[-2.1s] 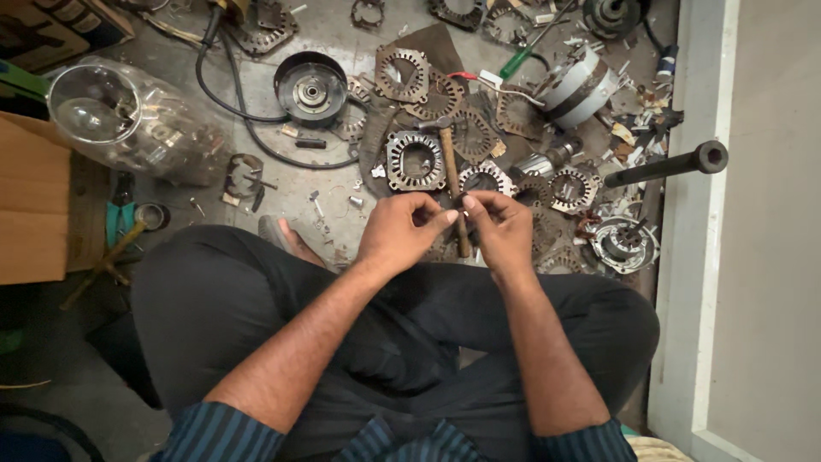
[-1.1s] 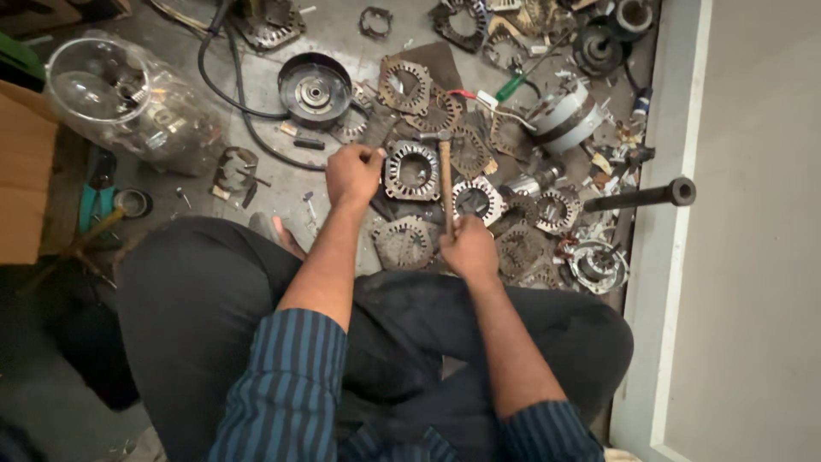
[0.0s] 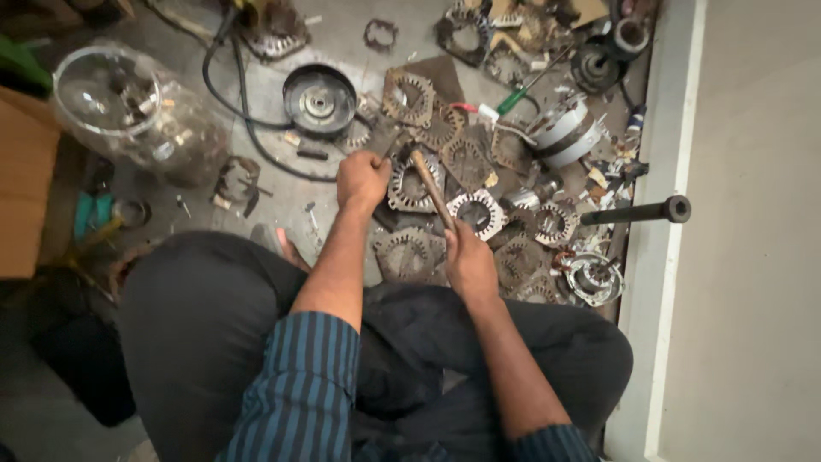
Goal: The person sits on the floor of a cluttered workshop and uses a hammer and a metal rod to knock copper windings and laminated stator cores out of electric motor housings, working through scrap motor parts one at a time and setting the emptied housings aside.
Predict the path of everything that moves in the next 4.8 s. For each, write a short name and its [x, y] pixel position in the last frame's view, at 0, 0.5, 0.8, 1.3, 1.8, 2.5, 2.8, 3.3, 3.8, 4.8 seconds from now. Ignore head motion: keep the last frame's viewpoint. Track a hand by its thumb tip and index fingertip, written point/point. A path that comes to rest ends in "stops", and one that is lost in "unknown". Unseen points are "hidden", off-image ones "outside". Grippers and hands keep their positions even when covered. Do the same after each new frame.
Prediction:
wooden-handled hammer: [434, 193] [458, 187] [454, 185] [519, 226] [518, 262] [447, 206] [421, 217] [534, 259] [407, 218] [536, 250]
small flat metal chisel: [391, 149] [391, 150] [387, 150] [394, 91] [382, 96] [398, 168] [389, 143] [365, 109] [368, 109] [360, 74]
left hand: [390, 160]/[382, 164] [390, 159]/[382, 164] [393, 152]/[384, 158] [378, 101]/[373, 121] [373, 96]/[365, 113] [383, 167]/[374, 161] [378, 159]/[369, 152] [366, 125]/[356, 126] [366, 114]/[357, 116] [355, 79]/[346, 86]
right hand: [449, 233]/[455, 222] [464, 238]/[469, 223] [468, 231]/[462, 227] [477, 233]/[478, 253] [505, 231]/[502, 229] [456, 246]/[467, 243] [445, 252]/[453, 248] [478, 227]/[472, 246] [432, 252]/[452, 253] [461, 218]/[451, 228]

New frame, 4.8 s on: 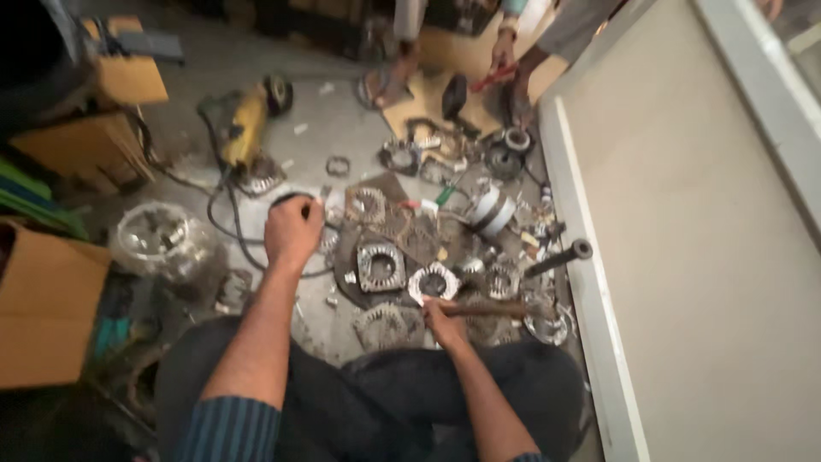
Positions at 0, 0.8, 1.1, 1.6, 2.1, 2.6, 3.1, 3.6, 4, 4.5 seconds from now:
wooden-handled hammer: [490, 308] [435, 298] [485, 322] [405, 266] [399, 278] [406, 266] [418, 255] [405, 274] stops
small flat metal chisel: [323, 198] [300, 182] [312, 187] [318, 191] [314, 191] [319, 197] [322, 200] [342, 243] [351, 242] [354, 247]
left hand: [320, 201]/[314, 208] [296, 185]/[297, 200] [307, 193]/[301, 205] [313, 195]/[307, 204] [311, 197]/[305, 206] [316, 198]/[308, 207] [318, 204]/[313, 214] [339, 248]/[334, 248] [347, 256]/[337, 259] [351, 262]/[345, 264]
right hand: [424, 294]/[418, 304] [398, 313]/[406, 327] [412, 303]/[407, 317] [411, 310]/[416, 310] [424, 313]/[429, 333] [430, 307]/[423, 325] [433, 301]/[427, 319] [406, 316]/[404, 313] [413, 304]/[416, 307] [411, 310]/[415, 314]

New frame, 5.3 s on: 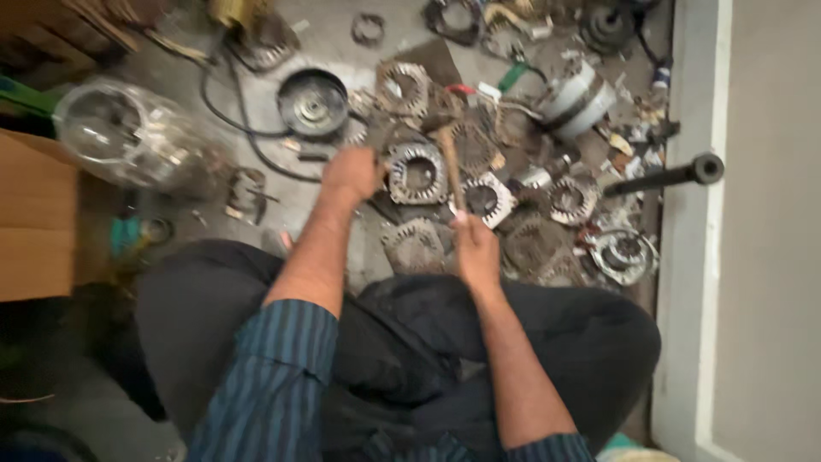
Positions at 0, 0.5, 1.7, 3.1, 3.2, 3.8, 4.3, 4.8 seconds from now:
wooden-handled hammer: [453, 169] [550, 153] [389, 148] [523, 124] [507, 138] [464, 153] [450, 166] [440, 166]
small flat metal chisel: [387, 141] [347, 129] [199, 90] [299, 39] [346, 75] [381, 153] [386, 137] [392, 159]
left hand: [385, 169]/[372, 167] [358, 136]/[347, 136] [191, 104]/[207, 114] [295, 49]/[283, 50] [343, 86]/[330, 80] [378, 161]/[368, 154] [380, 154]/[373, 149] [385, 151]/[380, 152]
right hand: [458, 215]/[452, 225] [540, 177]/[517, 187] [421, 206]/[394, 229] [493, 177]/[504, 189] [484, 182]/[495, 197] [456, 200]/[460, 208] [450, 207]/[454, 211] [456, 219]/[456, 216]

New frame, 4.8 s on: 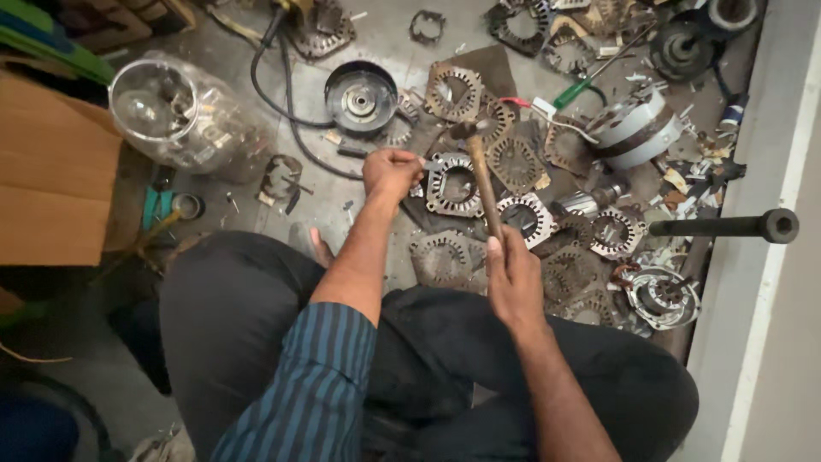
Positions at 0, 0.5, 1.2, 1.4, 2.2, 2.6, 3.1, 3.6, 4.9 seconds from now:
wooden-handled hammer: [484, 184] [485, 202] [521, 185] [525, 176] [480, 202] [484, 195] [515, 164] [491, 171] [471, 190]
small flat metal chisel: [431, 166] [433, 164] [435, 161] [435, 157] [439, 158] [440, 154] [433, 153] [422, 154] [424, 148]
left hand: [425, 157]/[420, 157] [424, 159]/[417, 159] [428, 154]/[420, 153] [428, 152]/[420, 150] [430, 152]/[422, 151] [429, 152]/[421, 152] [426, 154]/[419, 145] [426, 162]/[421, 134] [435, 159]/[420, 108]
right hand: [493, 241]/[493, 237] [488, 245]/[494, 247] [511, 242]/[509, 242] [516, 236]/[514, 236] [482, 243]/[496, 243] [489, 238]/[499, 244] [512, 222]/[509, 231] [496, 221]/[497, 224] [481, 230]/[488, 229]

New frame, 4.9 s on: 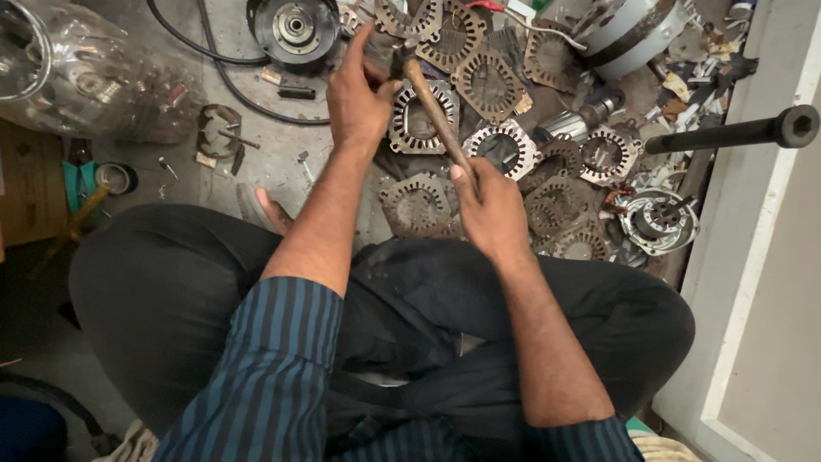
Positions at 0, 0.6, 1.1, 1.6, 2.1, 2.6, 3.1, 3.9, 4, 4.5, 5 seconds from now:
wooden-handled hammer: [437, 118] [478, 89] [470, 90] [444, 119] [446, 113] [446, 113] [444, 113] [443, 122] [451, 106] [453, 104] [443, 122]
small flat metal chisel: [382, 73] [401, 82] [399, 83] [397, 82] [394, 82] [388, 90] [387, 98] [397, 97] [402, 93] [398, 74] [396, 90]
left hand: [398, 86]/[370, 22] [396, 90]/[377, 12] [394, 86]/[383, 22] [391, 93]/[392, 46] [388, 94]/[395, 52] [410, 112]/[387, 77] [414, 115]/[392, 85] [411, 104]/[397, 82] [412, 105]/[392, 73] [416, 104]/[387, 68] [413, 106]/[394, 76]
right hand: [453, 165]/[462, 162] [484, 164]/[483, 171] [476, 164]/[481, 173] [461, 169]/[468, 174] [464, 173]/[467, 178] [465, 170]/[472, 173] [462, 170]/[470, 170] [465, 182]/[474, 182] [470, 176]/[474, 177] [470, 165]/[481, 170] [465, 170]/[474, 168]

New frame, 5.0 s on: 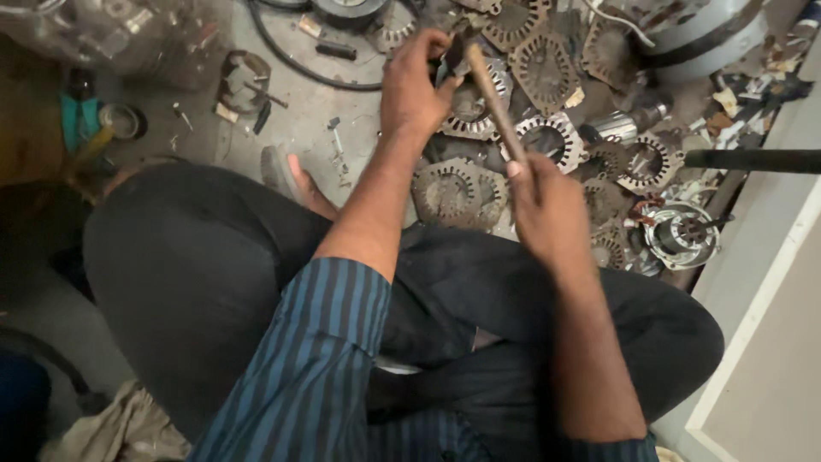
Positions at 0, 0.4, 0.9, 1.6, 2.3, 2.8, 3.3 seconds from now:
wooden-handled hammer: [495, 105] [494, 110] [498, 100] [513, 96] [505, 104] [491, 115] [516, 101]
left hand: [456, 81]/[443, 46] [455, 84]/[447, 47] [445, 55]/[442, 41] [450, 54]/[439, 44] stops
right hand: [512, 161]/[518, 160] [506, 160]/[513, 161] [512, 159]/[518, 163] [517, 167]/[516, 166] [505, 167]/[505, 178] [497, 170]/[501, 177] [511, 165]/[512, 173]

